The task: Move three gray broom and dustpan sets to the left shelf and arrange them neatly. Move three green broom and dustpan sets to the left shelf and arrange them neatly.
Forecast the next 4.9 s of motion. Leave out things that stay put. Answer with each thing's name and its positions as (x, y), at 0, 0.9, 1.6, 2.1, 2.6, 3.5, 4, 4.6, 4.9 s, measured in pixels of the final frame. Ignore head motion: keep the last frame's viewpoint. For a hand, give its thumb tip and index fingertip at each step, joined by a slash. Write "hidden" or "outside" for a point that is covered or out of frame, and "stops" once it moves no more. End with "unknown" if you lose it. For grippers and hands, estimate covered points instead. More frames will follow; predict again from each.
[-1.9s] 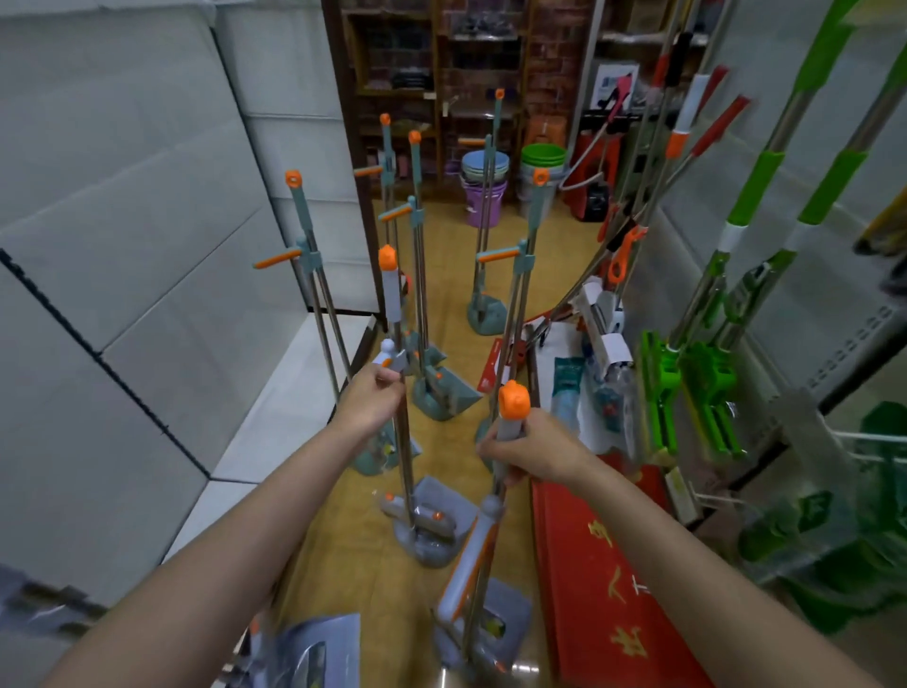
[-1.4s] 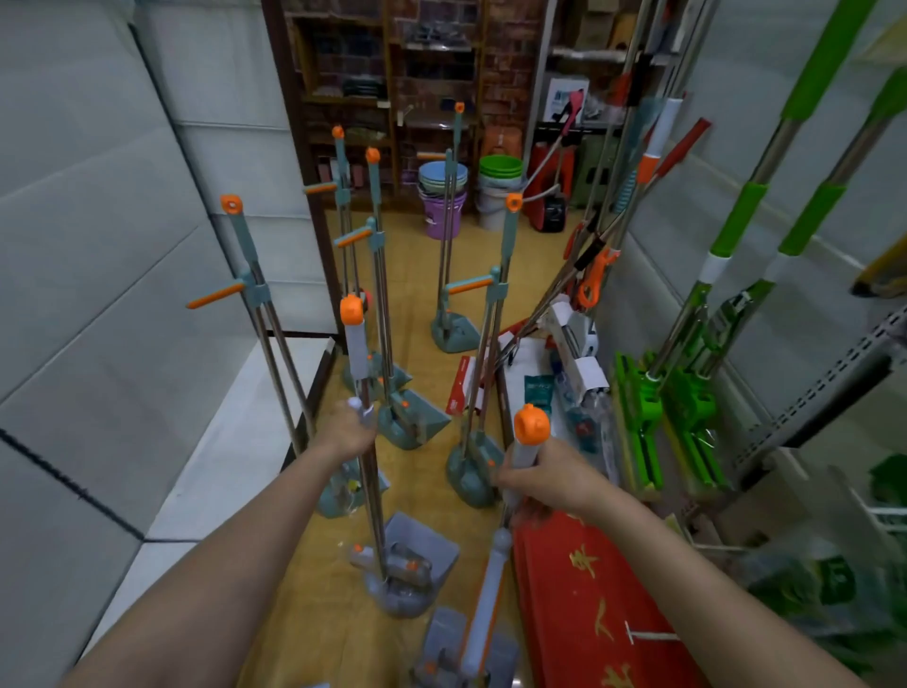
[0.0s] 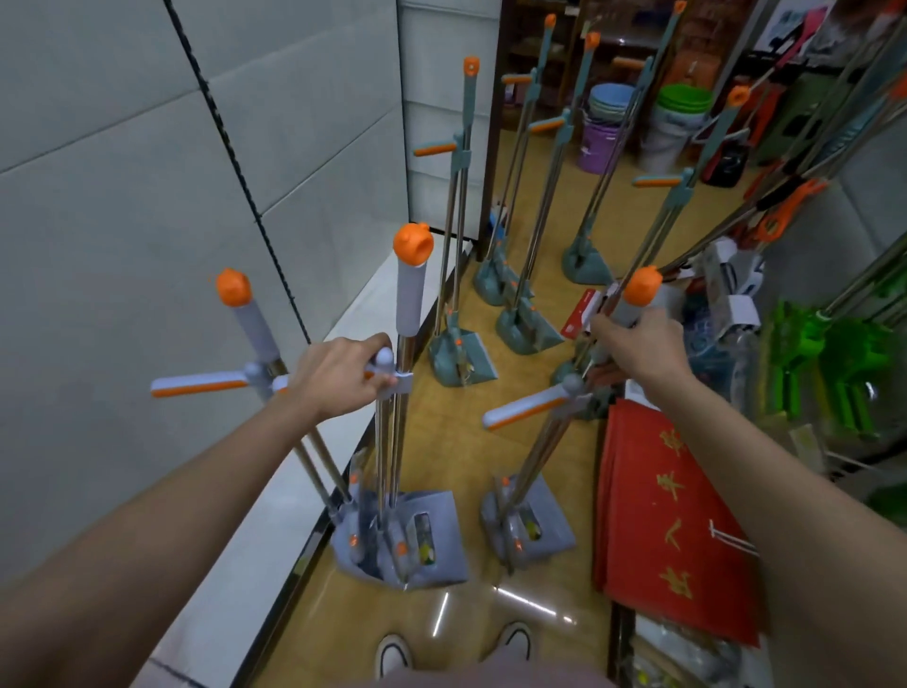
gray broom and dustpan set: (300, 437) (300, 437) (300, 437) (289, 436) (90, 406) outside outside hidden hidden
gray broom and dustpan set: (393, 426) (330, 450) (312, 436) (314, 422) (135, 363) outside outside hidden hidden
gray broom and dustpan set: (560, 426) (377, 448) (354, 440) (357, 420) (210, 331) (24, 398) (35, 345) hidden hidden
left hand: (394, 370)/(378, 356) (314, 396)/(318, 383) (261, 433)/(254, 356) (243, 392)/(247, 372) outside outside outside (484, 154)/(481, 137) (561, 139)/(551, 123)
right hand: (594, 320)/(602, 347) (425, 317)/(433, 344) (344, 405)/(365, 370) (318, 356)/(323, 356) (55, 235)/(58, 226) outside outside (519, 147)/(524, 141) (660, 148)/(669, 150)

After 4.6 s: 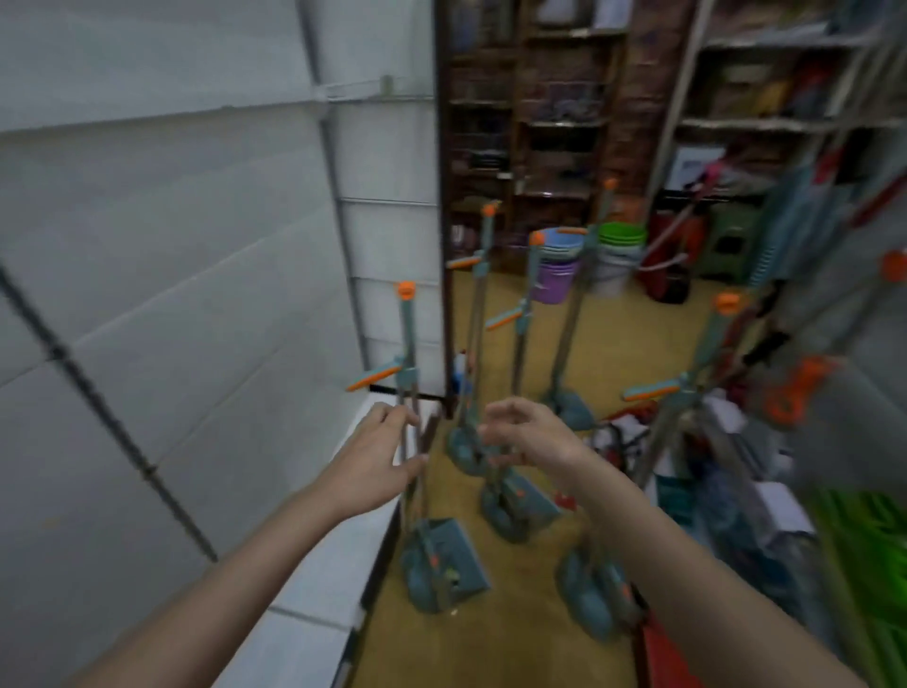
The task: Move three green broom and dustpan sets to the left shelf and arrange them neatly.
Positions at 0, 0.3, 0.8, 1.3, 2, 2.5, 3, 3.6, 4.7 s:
green broom and dustpan set: (414, 454) (414, 454) (424, 407) (435, 450) (400, 477) (369, 464) (355, 437) (421, 398) (421, 398)
green broom and dustpan set: (652, 454) (652, 454) (659, 443) (610, 462) (474, 464) (430, 446) (403, 453) (433, 408) (447, 404)
green broom and dustpan set: (519, 376) (519, 376) (519, 376) (519, 376) (519, 376) (519, 376) (519, 376) (517, 365) (447, 423)
left hand: (428, 455)/(421, 422) (529, 383)/(512, 358) (426, 334)/(386, 326) (440, 408)/(430, 414) (407, 435)/(405, 432) (382, 406)/(380, 408) (401, 376)/(352, 351) (428, 299)/(412, 292) (419, 313)/(410, 287)
right hand: (477, 429)/(482, 414) (658, 383)/(666, 377) (677, 339)/(711, 336) (615, 382)/(625, 393) (464, 371)/(468, 376) (416, 357)/(423, 366) (389, 375)/(390, 371) (518, 320)/(515, 324) (439, 347)/(440, 347)

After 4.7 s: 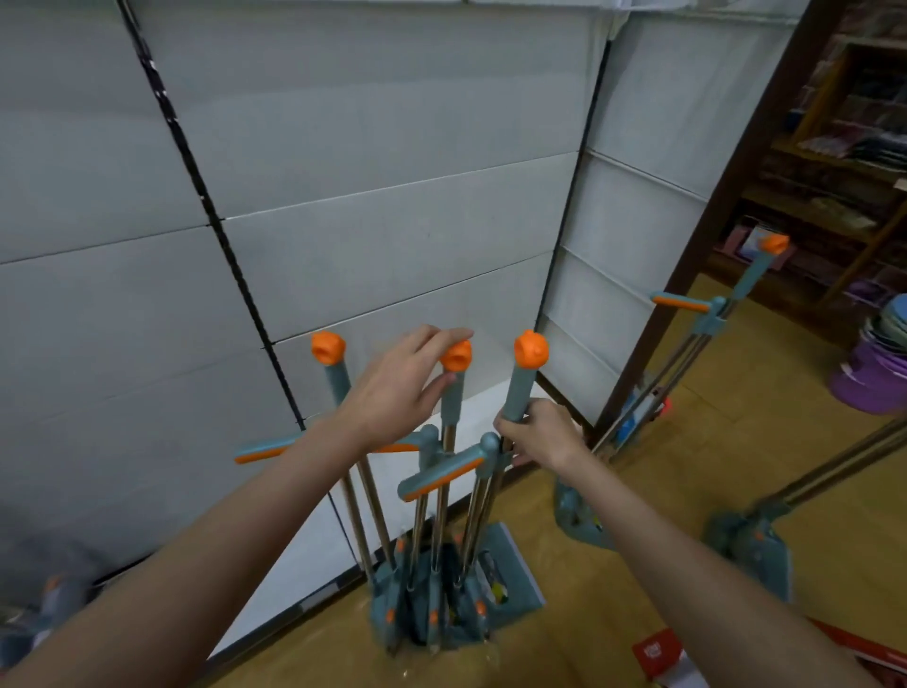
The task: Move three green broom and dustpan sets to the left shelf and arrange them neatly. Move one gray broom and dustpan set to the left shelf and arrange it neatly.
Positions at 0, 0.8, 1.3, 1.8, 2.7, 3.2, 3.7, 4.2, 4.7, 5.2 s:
green broom and dustpan set: (359, 496) (356, 495) (257, 354) (225, 353) (189, 364) (183, 365) (186, 357) stops
green broom and dustpan set: (432, 504) (417, 497) (361, 356) (305, 353) (267, 340) (262, 334) stops
green broom and dustpan set: (483, 496) (446, 496) (392, 348) (333, 344) (286, 329) stops
left hand: (453, 370)/(469, 327) (341, 451)/(325, 423) (233, 262)/(223, 255) (193, 285)/(187, 276) (146, 291)/(124, 256) (120, 304)/(118, 280) outside outside outside outside
right hand: (494, 419)/(499, 418) (413, 432)/(421, 424) (320, 225)/(336, 236) (272, 246)/(288, 250) (223, 262)/(248, 246) (178, 324)/(189, 325) outside outside outside outside

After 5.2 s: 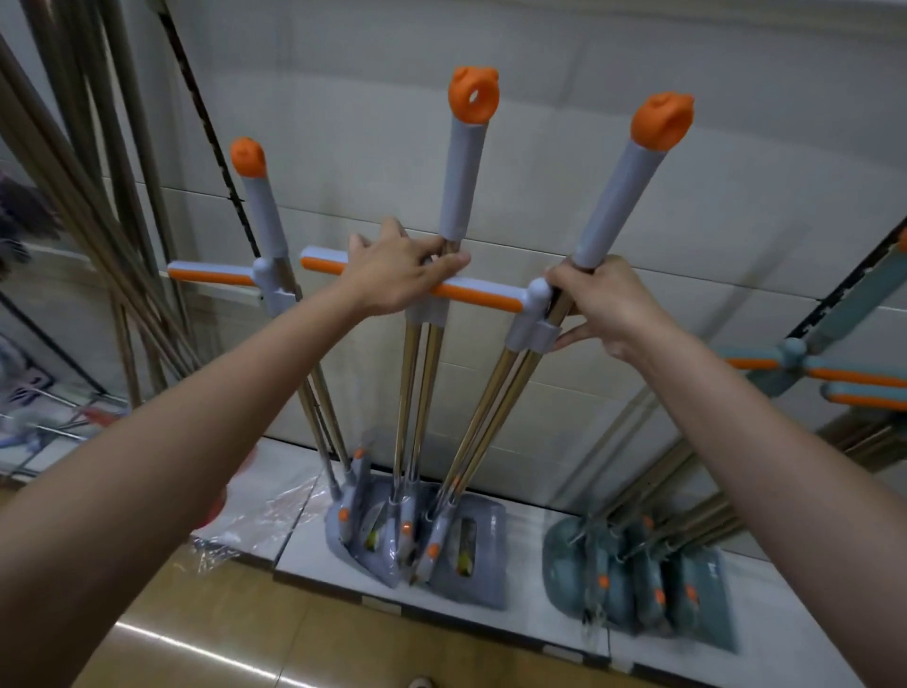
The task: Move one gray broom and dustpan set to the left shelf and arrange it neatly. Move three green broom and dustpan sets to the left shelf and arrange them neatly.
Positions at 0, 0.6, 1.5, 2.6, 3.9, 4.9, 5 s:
gray broom and dustpan set: (421, 362) (449, 388) (409, 374) (636, 451) hidden hidden hidden
gray broom and dustpan set: (507, 383) (550, 411) (531, 399) (565, 414) (565, 414) hidden hidden
green broom and dustpan set: (801, 454) (801, 454) (801, 454) (824, 481) outside hidden hidden
green broom and dustpan set: (850, 468) (850, 468) (850, 468) (875, 494) outside outside outside
left hand: (463, 251)/(449, 273) (478, 300)/(457, 322) (440, 278)/(399, 264) outside/(901, 401) outside outside outside
right hand: (545, 279)/(545, 288) (587, 321)/(585, 330) (543, 308)/(548, 317) outside outside outside unknown

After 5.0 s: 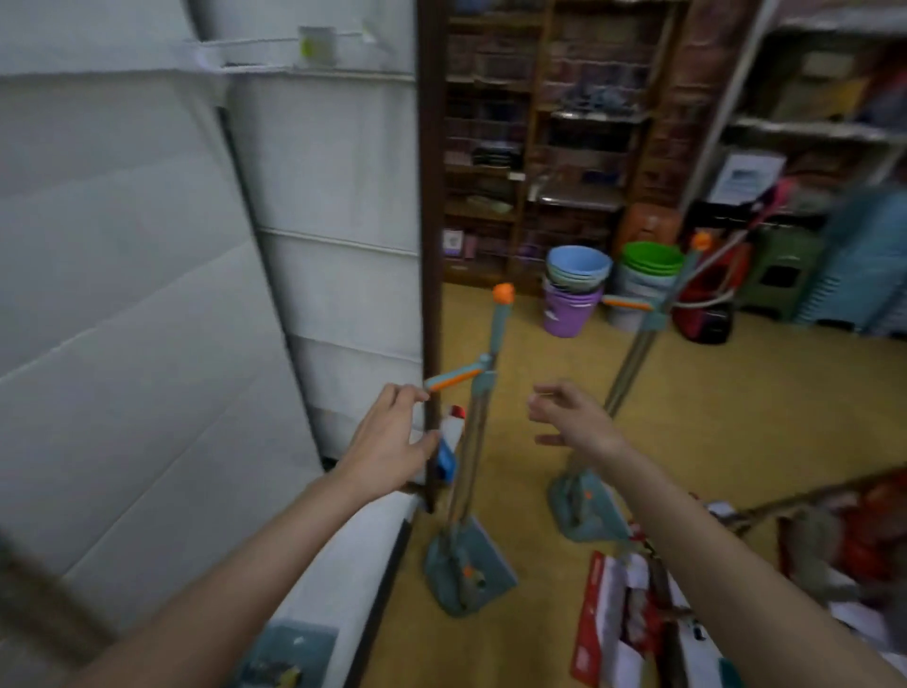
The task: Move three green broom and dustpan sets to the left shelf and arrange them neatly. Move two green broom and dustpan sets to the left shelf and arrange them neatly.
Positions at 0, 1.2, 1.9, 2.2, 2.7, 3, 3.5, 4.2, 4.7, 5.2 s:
green broom and dustpan set: (473, 447) (463, 462) (446, 475) (439, 475) (410, 453) (342, 401) (244, 408) (216, 444) (203, 447) (212, 417)
green broom and dustpan set: (631, 372) (627, 352) (531, 397) (505, 403) (457, 400) (397, 348) (300, 353) (287, 362) stops
left hand: (435, 428)/(426, 393) (539, 324)/(526, 326) (520, 388)/(474, 372) (473, 396)/(454, 377) (432, 376)/(409, 367) (341, 305)/(317, 286) (247, 327)/(218, 300) (201, 338)/(189, 344) (177, 345)/(171, 355) (178, 363)/(137, 345)
right hand: (528, 397)/(529, 389) (636, 275)/(641, 281) (516, 339)/(518, 344) (491, 330)/(494, 335) (437, 365)/(437, 326) (363, 313)/(366, 264) (271, 330)/(271, 280) (253, 324)/(251, 302) (256, 314)/(254, 302) (249, 314)/(243, 295)

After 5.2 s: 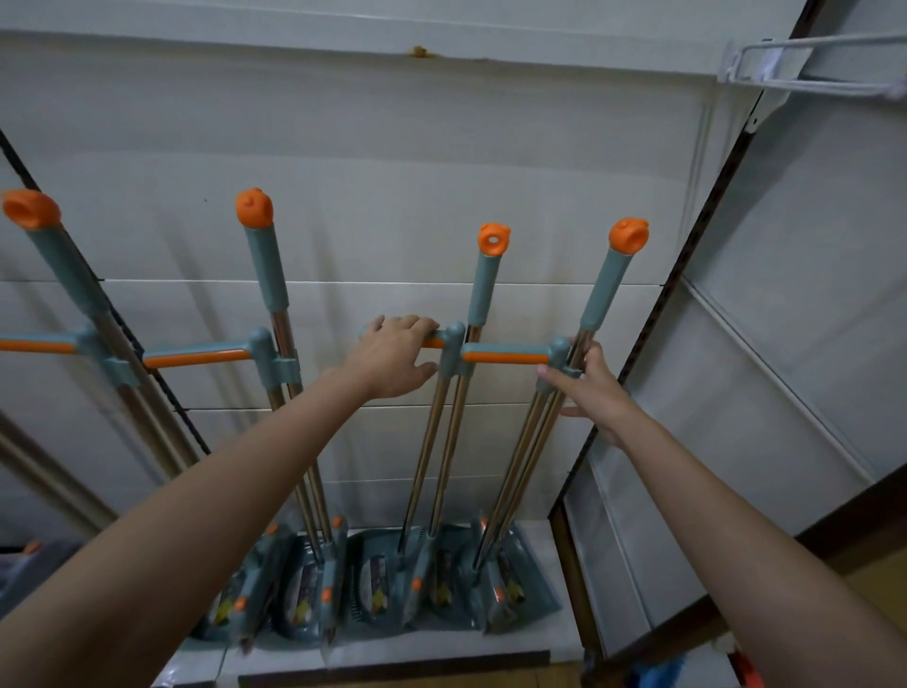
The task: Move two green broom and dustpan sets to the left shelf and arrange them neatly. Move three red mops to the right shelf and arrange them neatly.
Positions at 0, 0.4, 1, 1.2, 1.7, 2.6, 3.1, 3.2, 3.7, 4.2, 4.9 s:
green broom and dustpan set: (448, 411) (444, 417) (426, 413) (423, 420) hidden hidden hidden hidden hidden hidden hidden
left hand: (438, 358)/(437, 321) (417, 364)/(414, 315) (439, 368)/(446, 320) (480, 416)/(492, 377) outside unknown
right hand: (538, 364)/(562, 340) (553, 349)/(586, 341) (547, 362)/(604, 360) (576, 436)/(592, 425) outside unknown

